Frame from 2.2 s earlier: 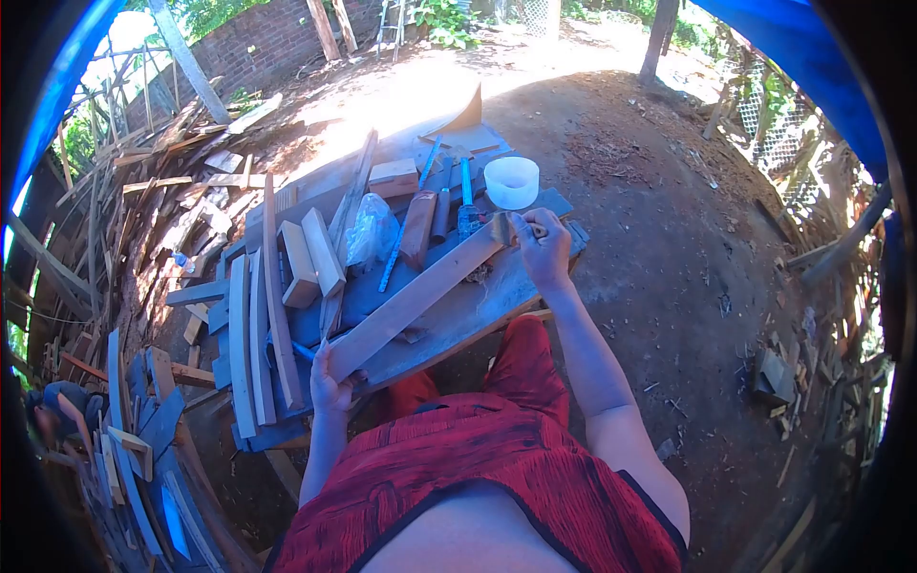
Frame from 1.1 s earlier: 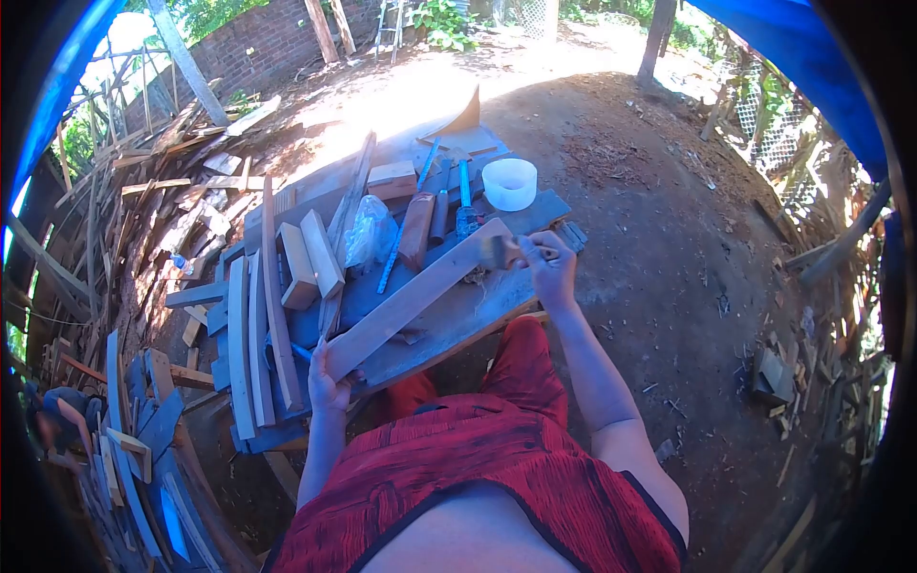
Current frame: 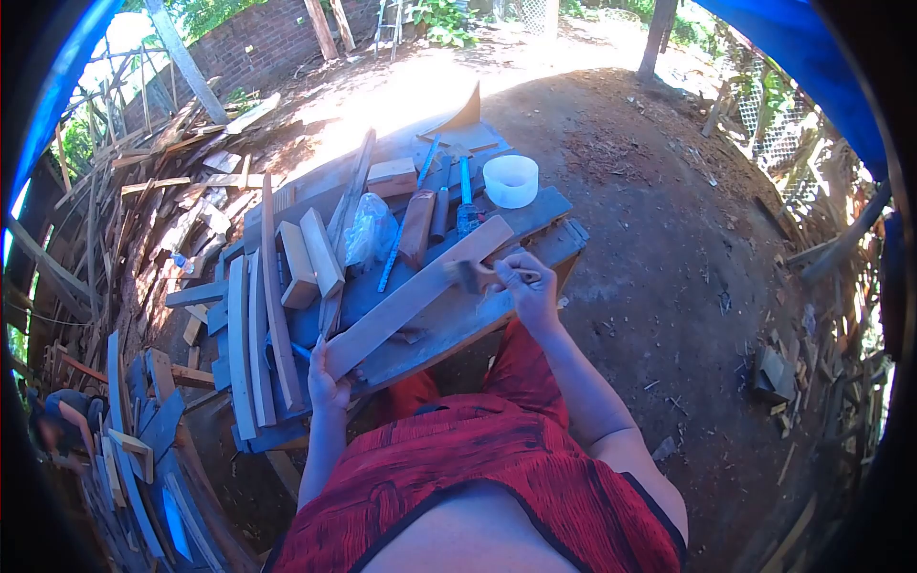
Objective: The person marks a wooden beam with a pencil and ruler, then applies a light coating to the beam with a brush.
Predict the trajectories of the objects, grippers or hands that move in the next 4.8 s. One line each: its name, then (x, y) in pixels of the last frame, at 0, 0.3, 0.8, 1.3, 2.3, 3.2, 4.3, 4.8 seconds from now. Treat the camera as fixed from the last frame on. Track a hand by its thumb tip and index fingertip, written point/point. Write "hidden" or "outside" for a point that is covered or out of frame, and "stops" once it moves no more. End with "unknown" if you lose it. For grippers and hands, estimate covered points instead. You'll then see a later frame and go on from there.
paintbrush: (484, 275) (526, 247) (497, 265) (504, 258) (434, 319) (423, 328) (432, 328) (412, 321)
right hand: (499, 266)/(497, 268) (533, 246)/(536, 247) (507, 261)/(508, 261) (520, 256)/(519, 257) (445, 327)/(449, 322) (439, 317)/(439, 316) (446, 325)/(448, 324) (423, 301)/(423, 305)

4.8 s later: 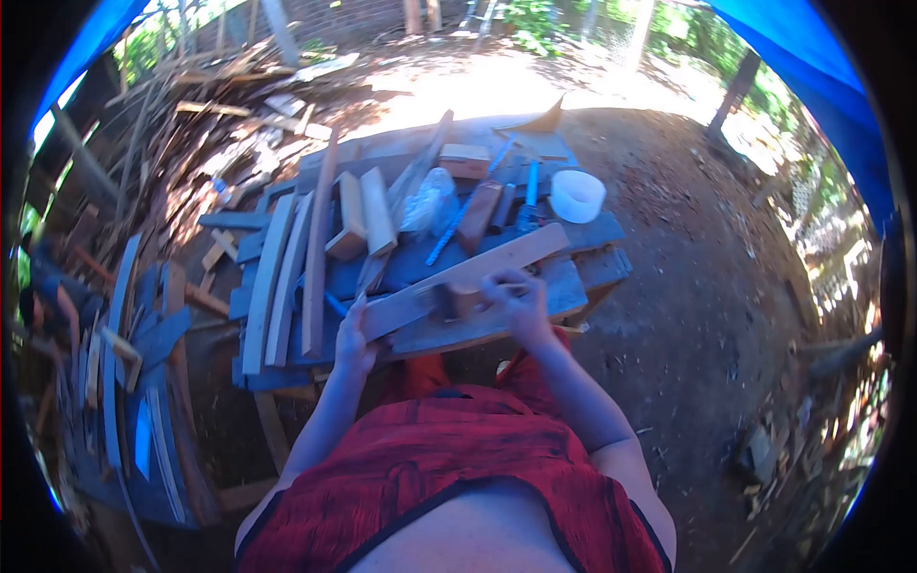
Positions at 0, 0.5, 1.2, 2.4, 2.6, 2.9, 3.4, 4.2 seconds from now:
paintbrush: (467, 298) (593, 227) (486, 208) (468, 225) (468, 225) (468, 225) (468, 226) (460, 227)
left hand: (356, 299)/(379, 299) (355, 295)/(378, 299) (372, 284)/(363, 276) (472, 409)/(690, 355) (495, 436)/(718, 411) (519, 470)/(735, 492) (554, 473)/(695, 567) (373, 506)/outside
right hand: (484, 281)/(482, 285) (596, 222)/(599, 223) (489, 252)/(490, 239) (458, 284)/(454, 269) (458, 284)/(455, 269) (457, 285)/(455, 269) (457, 285)/(455, 270) (451, 285)/(447, 272)

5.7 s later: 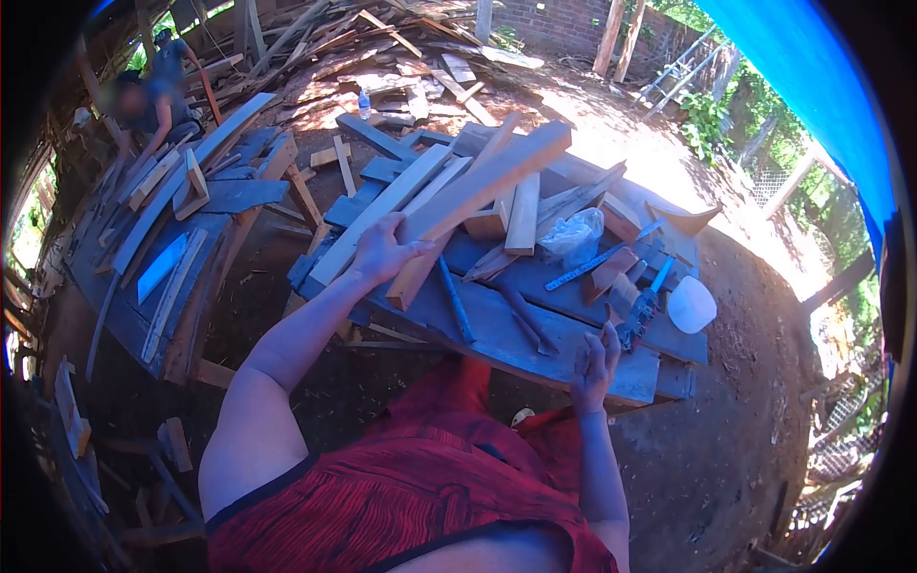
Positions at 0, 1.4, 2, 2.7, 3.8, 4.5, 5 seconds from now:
wooden plank: (473, 191) (429, 207) stops
wooden plank: (381, 209) (386, 196) (492, 251) (612, 360) (602, 349) (592, 350) (591, 342)
paintbrush: (620, 301) (608, 317) (629, 321) (732, 431) (672, 358) (669, 368) (568, 369)
left hand: (433, 249)/(407, 218) (361, 248)/(337, 237) (424, 320)/(417, 292) (541, 394)/(534, 358) (526, 341)/(524, 317) (497, 365)/(512, 324) (498, 350)/(505, 313)
right hand: (583, 350)/(589, 335) (574, 351)/(580, 338) (598, 357)/(604, 343) (707, 453)/(714, 447) (652, 372)/(659, 368) (658, 375)/(664, 372) (554, 377)/(565, 370)

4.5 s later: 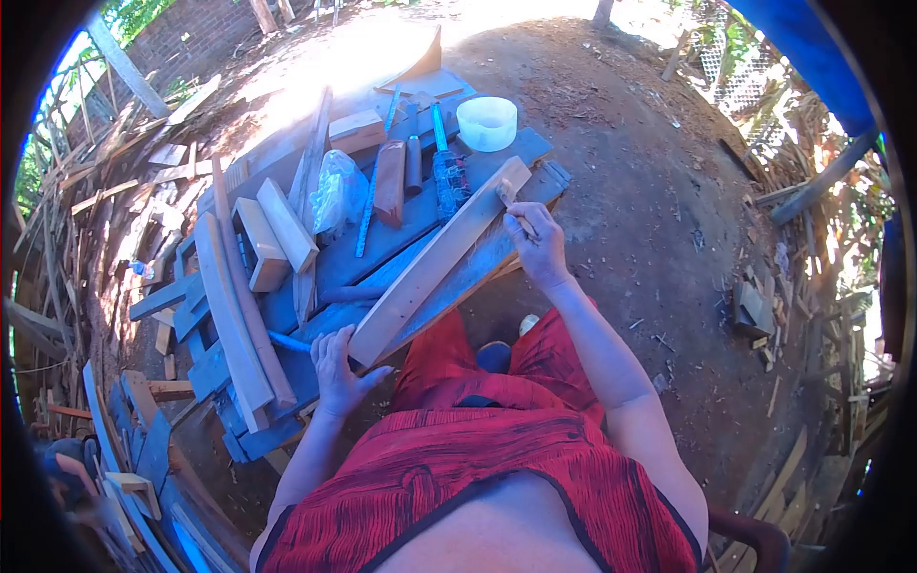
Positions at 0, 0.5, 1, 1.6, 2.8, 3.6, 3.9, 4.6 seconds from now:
wooden plank: (437, 261) (435, 252) (427, 253) (426, 253) (422, 249) (425, 237) stops
paintbrush: (512, 205) (413, 334) (464, 232) (480, 203) (521, 175) (401, 280) (523, 170) (386, 294)
left hand: (385, 365)/(354, 329) (374, 351)/(345, 323) (369, 346)/(342, 319) (367, 343)/(339, 316) (364, 340)/(336, 317) (335, 319)/(337, 304) (337, 319)/(339, 302) (330, 314)/(339, 301)
right hand: (508, 221)/(511, 213) (412, 353)/(412, 337) (494, 201)/(490, 204) (476, 207)/(481, 201) (531, 163)/(537, 161) (431, 248)/(423, 251) (553, 158)/(549, 161) (395, 316)/(395, 304)

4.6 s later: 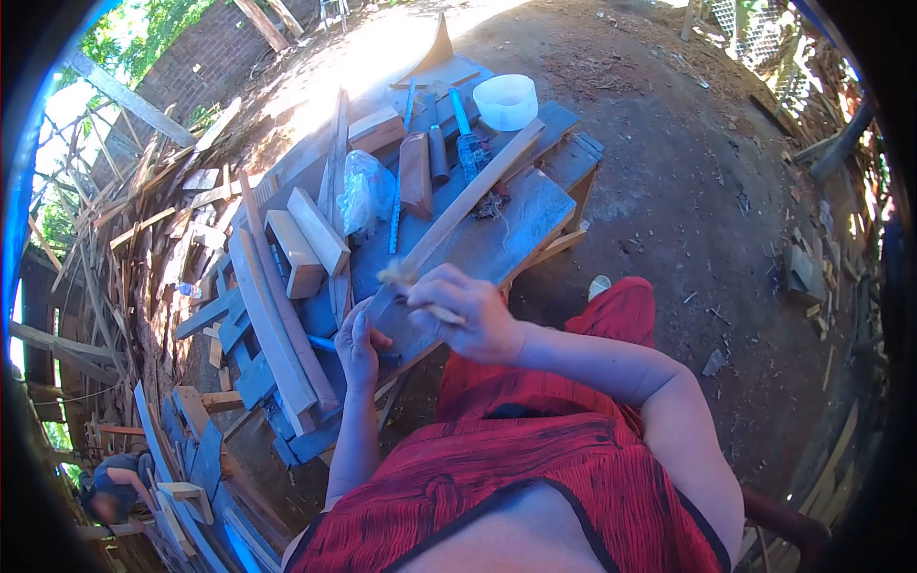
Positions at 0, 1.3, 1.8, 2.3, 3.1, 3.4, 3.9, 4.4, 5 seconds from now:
wooden plank: (450, 219) (429, 190) (415, 204) (419, 215) (433, 212) (438, 209) (427, 222) (418, 211) (190, 322)
paintbrush: (408, 288) (493, 183) (488, 176) (501, 158) (516, 158) (615, 145) (636, 230) (623, 250) (619, 252)
left hand: (362, 314)/(372, 300) (308, 256)/(328, 260) (316, 265)/(315, 248) (319, 274)/(311, 251) (321, 276)/(318, 253) (321, 273)/(316, 251) (336, 276)/(348, 266) (292, 283)/(327, 275) (188, 404)/(194, 386)
right hand: (420, 311)/(418, 298) (494, 191)/(497, 180) (515, 145)/(512, 150) (490, 145)/(505, 149) (539, 119)/(541, 126) (625, 116)/(627, 123) (682, 231)/(667, 230) (668, 246)/(652, 245) (660, 240)/(646, 241)

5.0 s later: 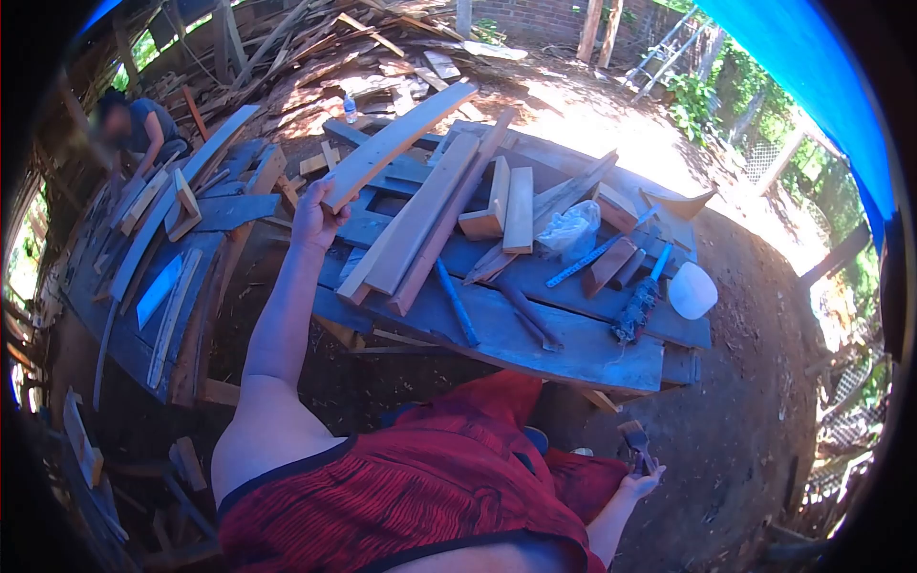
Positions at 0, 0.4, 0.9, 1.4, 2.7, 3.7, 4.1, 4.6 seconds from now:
wooden plank: (393, 140) (375, 195) (381, 195) stops
paintbrush: (638, 446) (635, 447) (638, 445) (742, 355) (704, 300) stops
clear plastic bag: (570, 229) (570, 229) (570, 229) (570, 229) (570, 229) (570, 229) (569, 232) (593, 218)
left hand: (328, 176)/(344, 174) (320, 225)/(331, 226) (342, 228)/(327, 222) (462, 251)/(459, 201) (446, 245)/(446, 188) (550, 235)/(554, 198) (568, 220)/(569, 213) (632, 186)/(631, 186)
right hand: (666, 466)/(656, 458) (666, 465)/(656, 458) (668, 466)/(659, 459) (773, 388)/(765, 380) (724, 297)/(742, 300) (614, 322)/(638, 303) stops

